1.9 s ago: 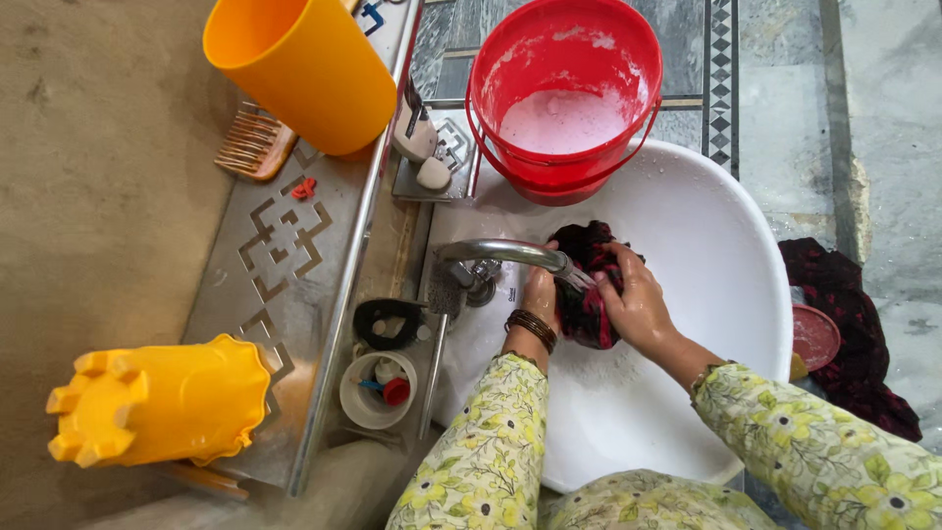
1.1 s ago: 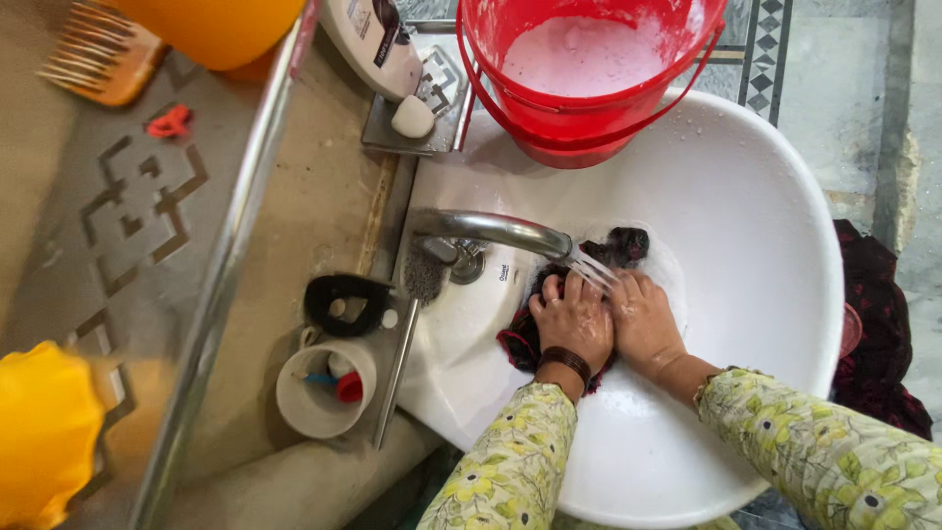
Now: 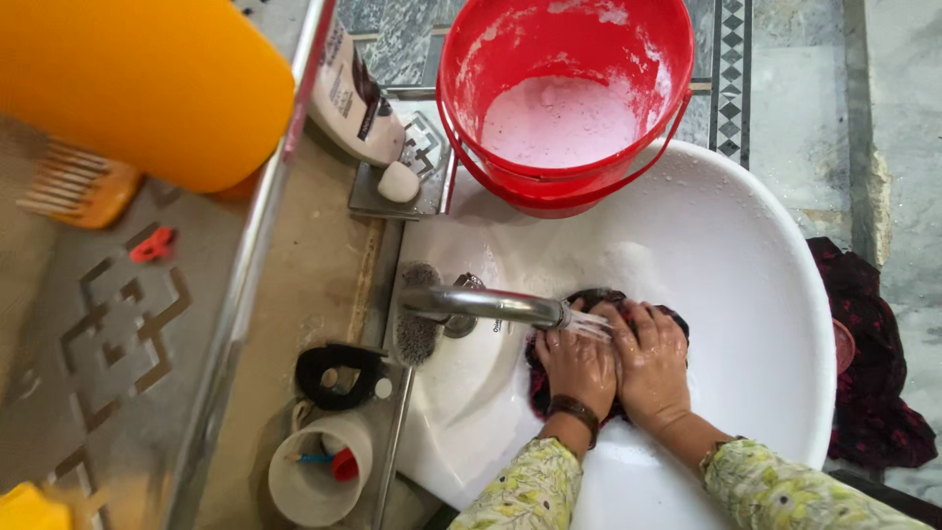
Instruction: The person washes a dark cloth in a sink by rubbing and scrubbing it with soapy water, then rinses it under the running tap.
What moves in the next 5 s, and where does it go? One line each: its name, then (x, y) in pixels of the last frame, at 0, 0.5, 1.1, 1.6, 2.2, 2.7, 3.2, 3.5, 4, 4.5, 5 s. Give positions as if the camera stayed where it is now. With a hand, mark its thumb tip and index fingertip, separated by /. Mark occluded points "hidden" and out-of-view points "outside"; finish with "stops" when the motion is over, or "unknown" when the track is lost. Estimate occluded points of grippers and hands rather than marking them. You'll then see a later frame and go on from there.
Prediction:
dark cloth with red pattern: (603, 339) (605, 360) (607, 345) (607, 366) (625, 353) (607, 362) (632, 361) (636, 339) (613, 350) (619, 345) (651, 344)
left hand: (607, 344)/(597, 308) (593, 313)/(579, 301) (604, 322)/(581, 294) (594, 329)/(588, 321) (581, 322)/(567, 298) (598, 313)/(584, 304) (549, 284)/(547, 282) (613, 313)/(601, 283) (598, 300)/(594, 284) (545, 346)/(536, 337) (570, 368)/(563, 308)
right hand: (616, 346)/(613, 304) (604, 311)/(606, 303) (634, 329)/(640, 294) (611, 317)/(609, 304) (645, 318)/(656, 315) (599, 306)/(603, 303) (667, 288)/(672, 303) (628, 328)/(641, 293) (603, 317)/(609, 310) (678, 274)/(700, 269) (681, 341)/(663, 323)

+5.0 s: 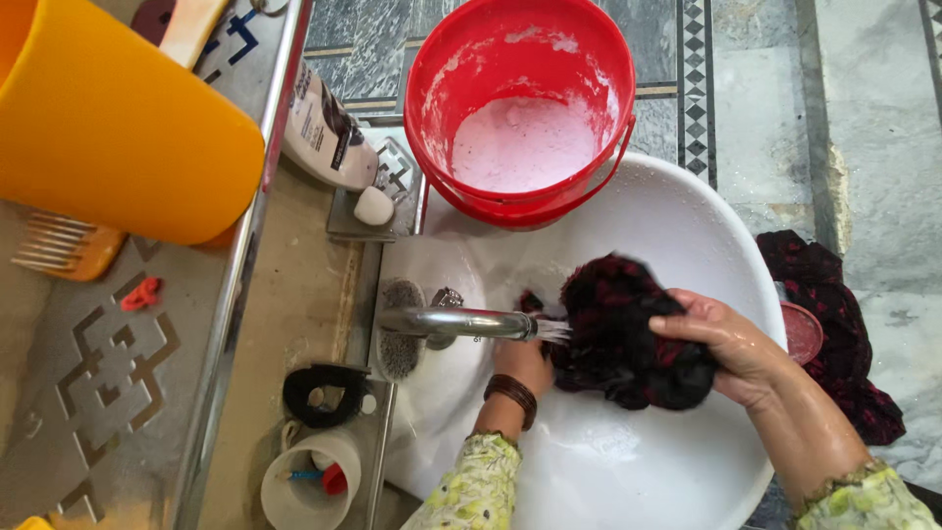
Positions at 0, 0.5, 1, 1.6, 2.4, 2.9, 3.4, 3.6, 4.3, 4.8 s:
dark cloth with red pattern: (626, 336) (590, 345) (590, 351) (587, 339) (607, 345) (610, 359) (604, 338) (595, 337) (580, 329) (573, 365)
left hand: (552, 362)/(543, 305) (529, 359)/(495, 317) (534, 354)/(529, 330) (558, 378)/(540, 325) (581, 353)/(564, 334) (545, 322)/(549, 322) (583, 322)/(576, 289) (574, 298)/(568, 274) (579, 327)/(572, 293) (557, 287)/(554, 289)
right hand: (650, 331)/(634, 314) (626, 313)/(608, 304) (619, 328)/(627, 332) (608, 383)/(607, 304) (626, 359)/(618, 335) (680, 345)/(674, 329) (568, 351)/(563, 323) (573, 327)/(563, 293) (572, 336)/(574, 308) (562, 304)/(569, 301)

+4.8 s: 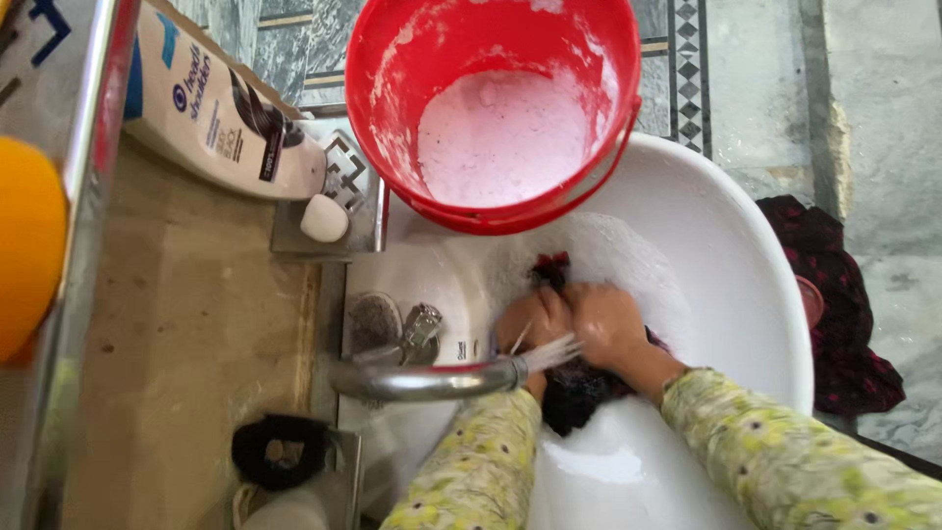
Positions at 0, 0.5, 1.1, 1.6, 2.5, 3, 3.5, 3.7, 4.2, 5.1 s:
dark cloth with red pattern: (577, 375) (587, 356) (582, 383) (604, 330) (614, 346) (600, 377) (613, 388) (620, 415) (611, 399) (666, 440)
left hand: (555, 287)/(551, 288) (589, 346)/(569, 317) (586, 319)/(573, 310) (593, 338)/(584, 299) (543, 319)/(527, 295) (578, 338)/(557, 326) (580, 344)/(558, 334) (588, 387)/(538, 350) (559, 362)/(564, 341) (556, 385)/(554, 347)
right hand: (562, 308)/(569, 303) (583, 355)/(571, 308) (586, 300)/(597, 315) (589, 353)/(589, 304) (609, 286)/(621, 257) (581, 320)/(582, 314) (605, 343)/(604, 333) (622, 389)/(620, 379) (636, 422)/(610, 365) (619, 446)/(583, 376)

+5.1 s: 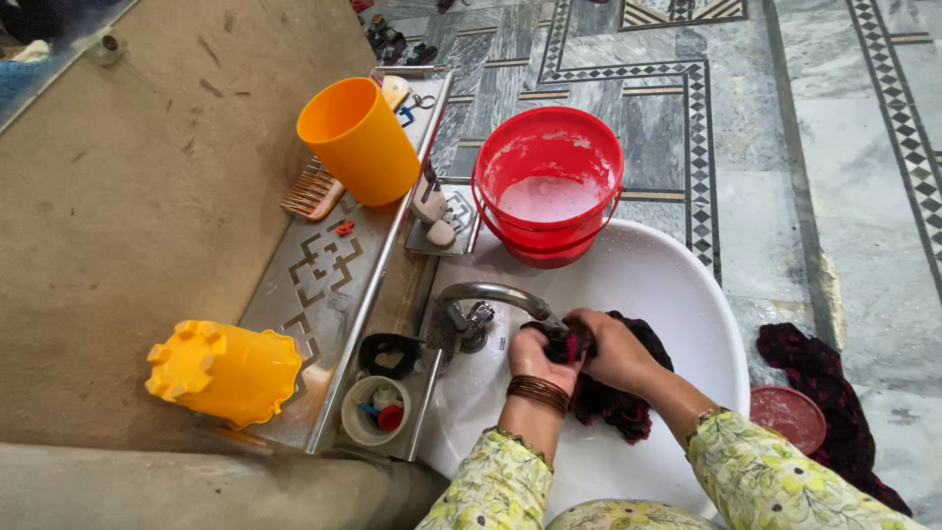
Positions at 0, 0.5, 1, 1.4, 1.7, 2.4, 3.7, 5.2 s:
dark cloth with red pattern: (606, 371) (594, 360) (595, 370) (592, 363) (581, 357) (588, 355) (585, 340) (586, 359)
left hand: (547, 334)/(549, 318) (531, 318)/(524, 323) (541, 318)/(543, 314) (550, 324)/(548, 298) (540, 335)/(498, 299) (532, 330)/(543, 321) (536, 332)/(523, 314) (516, 330)/(523, 328)
right hand: (577, 364)/(561, 321) (617, 318)/(598, 303) (619, 341)/(605, 304) (592, 355)/(589, 305) (598, 335)/(582, 310) (578, 369)/(581, 341) (607, 300)/(584, 277) (623, 335)/(617, 300)

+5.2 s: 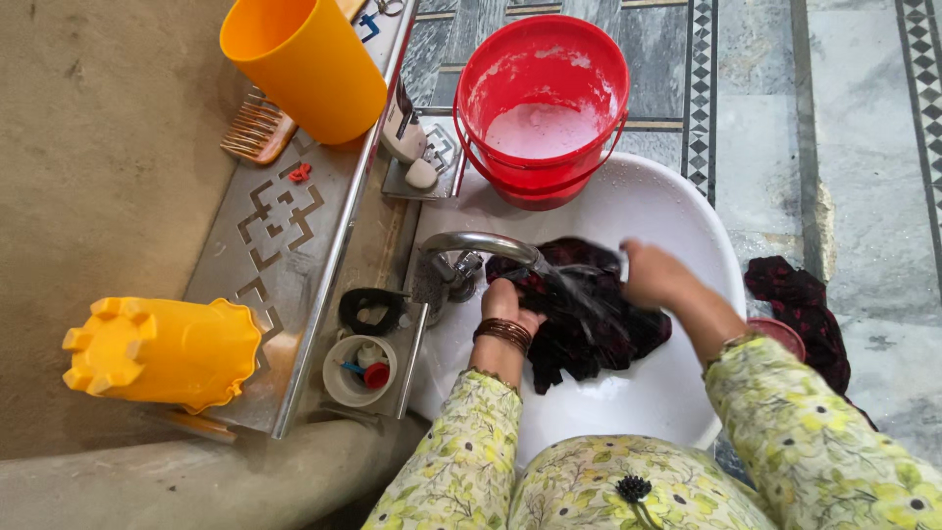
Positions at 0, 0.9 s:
left hand: (512, 281)/(519, 278) (534, 284)/(514, 260)
right hand: (626, 284)/(621, 247) (639, 245)/(659, 208)

